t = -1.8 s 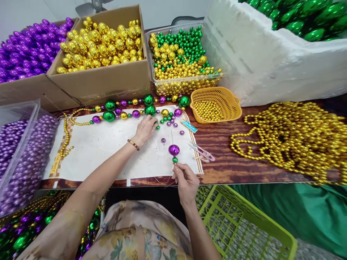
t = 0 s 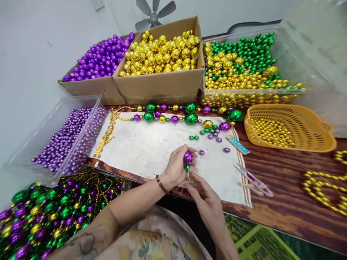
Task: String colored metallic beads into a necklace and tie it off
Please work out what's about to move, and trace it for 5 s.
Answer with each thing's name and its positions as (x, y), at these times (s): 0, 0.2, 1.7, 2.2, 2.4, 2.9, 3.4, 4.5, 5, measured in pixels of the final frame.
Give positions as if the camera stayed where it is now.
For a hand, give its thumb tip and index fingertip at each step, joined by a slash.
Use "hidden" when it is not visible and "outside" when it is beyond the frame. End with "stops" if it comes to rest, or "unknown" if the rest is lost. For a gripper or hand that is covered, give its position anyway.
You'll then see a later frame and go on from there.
large purple bead: (188, 157) (186, 155) (214, 170) (215, 159) (205, 158) (204, 159) (202, 153) hidden hidden
small green bead: (188, 168) (186, 165) (216, 180) (217, 174) (208, 173) (206, 174) (200, 164) hidden hidden
needle with white thread: (189, 173) (187, 171) (213, 158) (213, 148) (203, 147) (201, 148) (199, 168) (262, 197) hidden
small gold bead: hidden hidden hidden (211, 121) (202, 125) (201, 126) (205, 143) hidden (141, 144)
left hand: (189, 142)/(193, 150) (190, 142)/(193, 149) (231, 77)/(235, 79) (209, 116)/(213, 119) (200, 122)/(201, 122) (199, 125)/(200, 122) (208, 138)/(211, 140) (159, 152)/(159, 157) (142, 144)/(144, 143)
right hand: (189, 182)/(187, 175) (200, 180)/(198, 175) (219, 187)/(210, 185) (219, 183)/(212, 180) (212, 184)/(206, 181) (209, 184)/(203, 181) (203, 172)/(197, 170) (296, 198)/(293, 194) unknown

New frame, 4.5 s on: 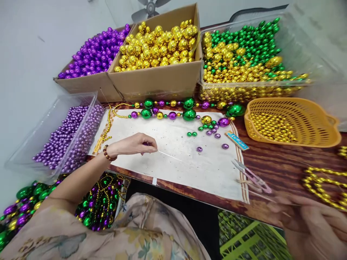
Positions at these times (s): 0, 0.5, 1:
left hand: (156, 150)/(156, 155) (140, 142)/(142, 141) (139, 144)/(143, 140)

